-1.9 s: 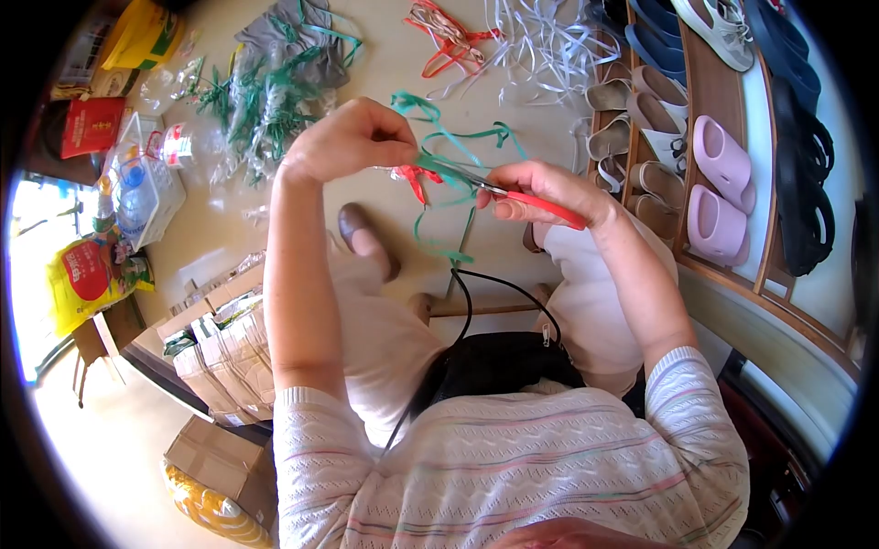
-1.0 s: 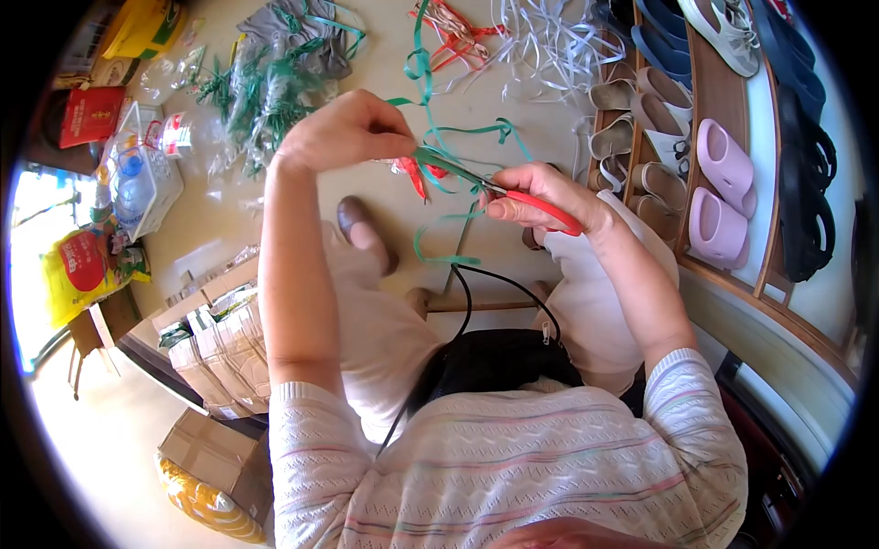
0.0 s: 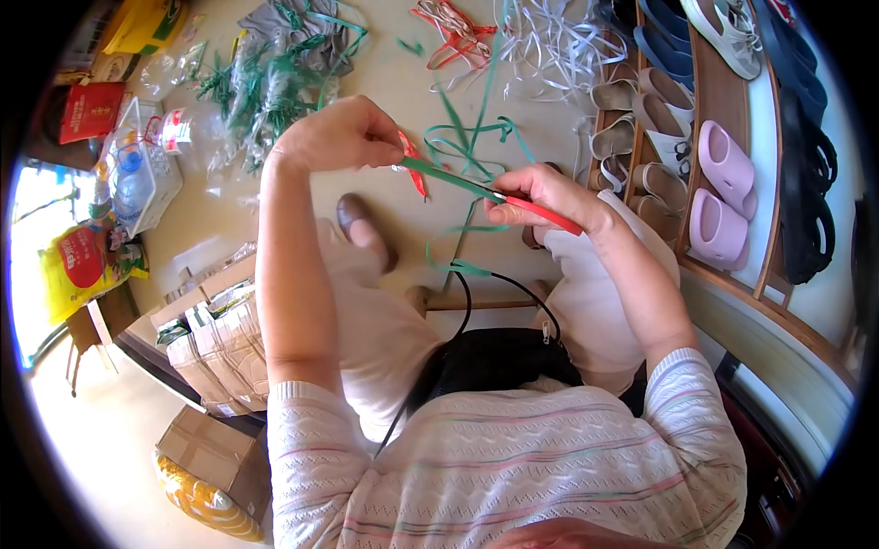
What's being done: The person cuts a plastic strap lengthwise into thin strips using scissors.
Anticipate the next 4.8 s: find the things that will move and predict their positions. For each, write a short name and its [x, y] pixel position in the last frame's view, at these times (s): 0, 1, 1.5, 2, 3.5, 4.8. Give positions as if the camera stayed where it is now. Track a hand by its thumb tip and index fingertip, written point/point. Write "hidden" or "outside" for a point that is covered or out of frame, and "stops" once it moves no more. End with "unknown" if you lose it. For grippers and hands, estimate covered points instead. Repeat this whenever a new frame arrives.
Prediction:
long green plastic strap: [416, 166] [418, 160] [416, 153] [432, 158] [433, 152] [443, 157]
left hand: [395, 160]/[390, 159] [387, 151]/[388, 148] [386, 146]/[385, 144] [412, 154]/[406, 151] [408, 150]/[404, 146] [418, 157]/[419, 146]
right hand: [490, 219]/[496, 216] [494, 218]/[491, 205] [495, 217]/[500, 205] [484, 211]/[490, 203] [488, 209]/[490, 195] [488, 205]/[490, 193]

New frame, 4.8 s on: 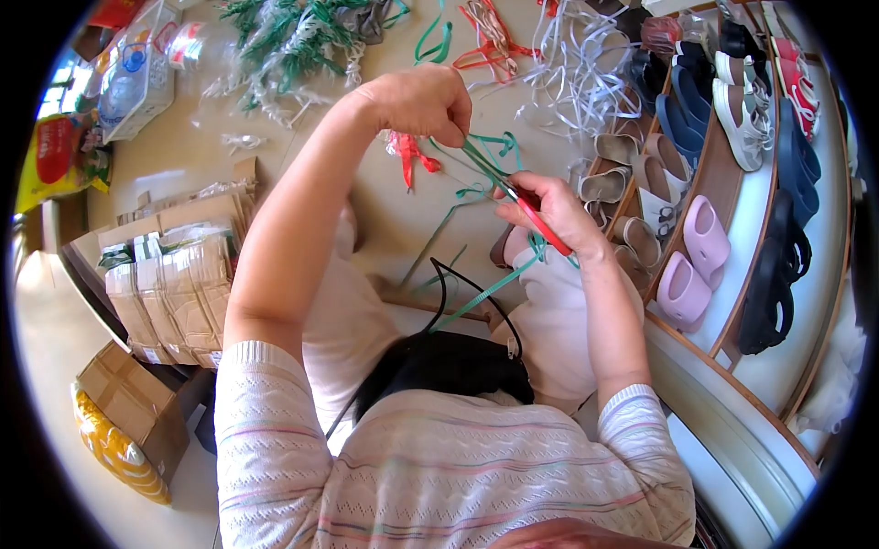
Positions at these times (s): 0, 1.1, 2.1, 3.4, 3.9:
red-handled scissors: [527, 209] [528, 213] [533, 211] [576, 186] [599, 172]
long green plastic strap: [474, 152] [467, 153] [466, 146] [498, 104] [537, 118]
left hand: [456, 144]/[455, 133] [447, 141]/[444, 133] [447, 150]/[427, 151] [490, 100]/[495, 91] [486, 145]/[511, 142]
right hand: [500, 211]/[503, 201] [500, 222]/[505, 199] [506, 214]/[513, 193] [546, 174]/[548, 171] [576, 149]/[572, 151]

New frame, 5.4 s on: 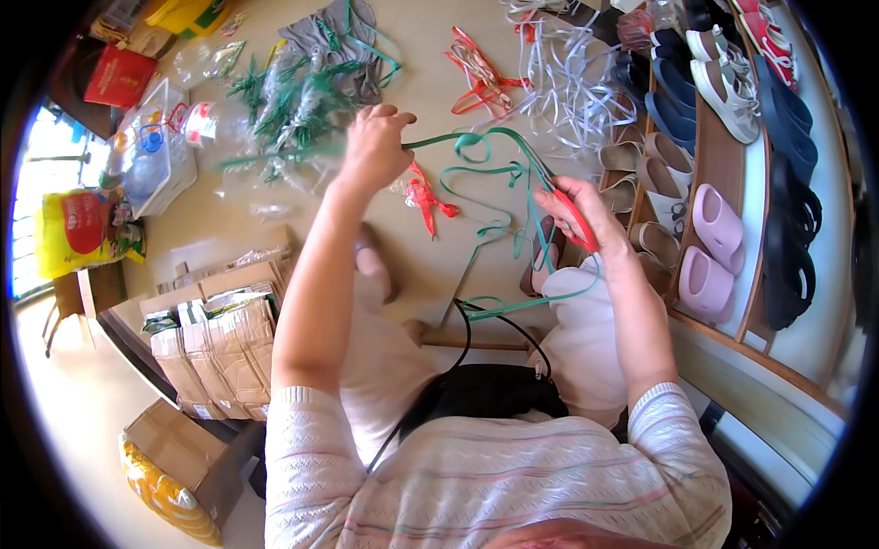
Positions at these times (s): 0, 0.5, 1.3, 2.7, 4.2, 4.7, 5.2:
red-handled scissors: [564, 205] [559, 207] [546, 228] [530, 226] [529, 219] stops
long green plastic strap: [437, 140] [465, 117] [443, 121] [463, 138] [457, 133] stops
left hand: [401, 147]/[409, 117] [464, 112]/[491, 142] [430, 88]/[445, 95] [473, 117]/[471, 127] [457, 103]/[456, 119] [450, 100]/[451, 117] [446, 99]/[450, 115]
right hand: [537, 197]/[542, 201] [532, 198]/[544, 194] [529, 222]/[519, 233] [496, 220]/[500, 217] [500, 220]/[507, 216] [500, 216]/[511, 210] [499, 214]/[512, 204]

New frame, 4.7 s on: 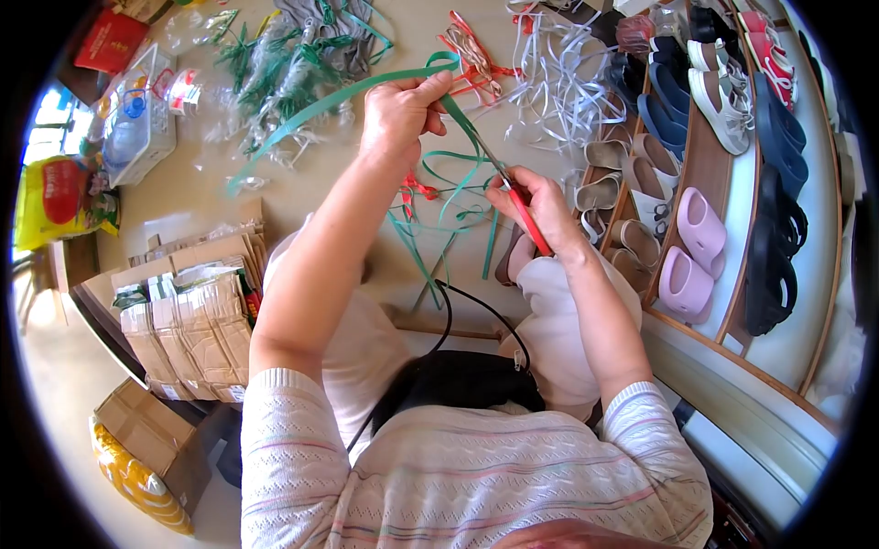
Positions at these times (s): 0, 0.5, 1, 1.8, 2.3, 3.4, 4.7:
red-handled scissors: [516, 200] [516, 200] [516, 203] [515, 200] [515, 203] [523, 211] [537, 212]
long green plastic strap: [452, 107] [450, 105] [439, 98] [458, 113] [458, 116] [436, 97] [449, 112]
left hand: [449, 74]/[447, 91] [445, 72]/[446, 89] [439, 66]/[437, 82] [462, 80]/[457, 98] [454, 91]/[466, 84] [421, 54]/[433, 75] [415, 60]/[435, 66]
right hand: [488, 198]/[499, 192] [486, 195]/[501, 186] [486, 202]/[499, 190] [486, 196]/[497, 184] [486, 206]/[495, 194] [493, 215]/[498, 204] [514, 206]/[509, 214]

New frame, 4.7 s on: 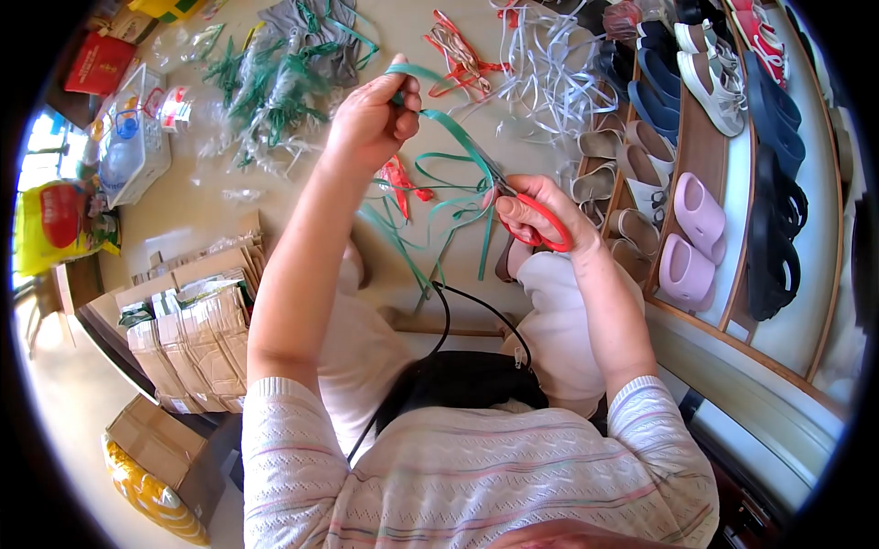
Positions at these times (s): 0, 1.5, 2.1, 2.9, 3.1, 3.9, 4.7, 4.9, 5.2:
long green plastic strap: [430, 114] [437, 126] [431, 117] [445, 120] [449, 114] [438, 95] [435, 105] stops
left hand: [392, 64]/[413, 69] [439, 144]/[451, 114] [429, 128]/[426, 113] [452, 127]/[453, 122] [443, 109]/[448, 105] [397, 68]/[426, 71] [422, 92]/[424, 81] [435, 95]/[436, 85] [436, 94]/[437, 83]
right hand: [501, 204]/[498, 212] [483, 219]/[491, 210] [483, 209]/[490, 202] [479, 199]/[485, 198] [479, 199]/[487, 197] [486, 189]/[496, 189] [483, 201]/[485, 196] stops

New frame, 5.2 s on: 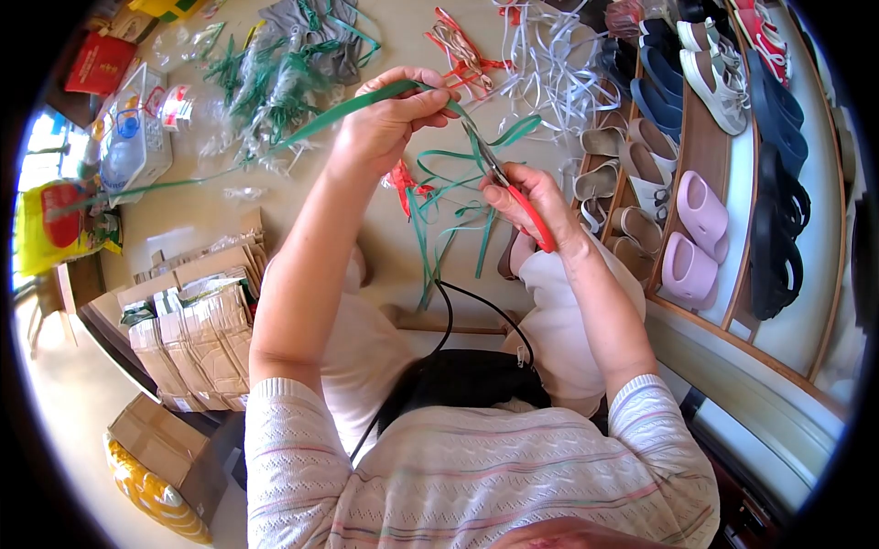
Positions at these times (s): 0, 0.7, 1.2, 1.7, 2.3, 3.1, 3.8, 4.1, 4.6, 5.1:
long green plastic strap: [442, 99] [435, 96] [438, 98] [448, 111] [449, 110] [442, 96] [451, 105] [455, 111] [442, 92] [435, 114]
left hand: [439, 91]/[440, 80] [450, 97]/[450, 91] [457, 106]/[457, 102] [443, 110]/[447, 107] [457, 114]/[460, 102] [423, 79]/[437, 86] [436, 99]/[444, 97] [441, 108]/[449, 102] [411, 65]/[425, 77] [430, 102]/[437, 91]

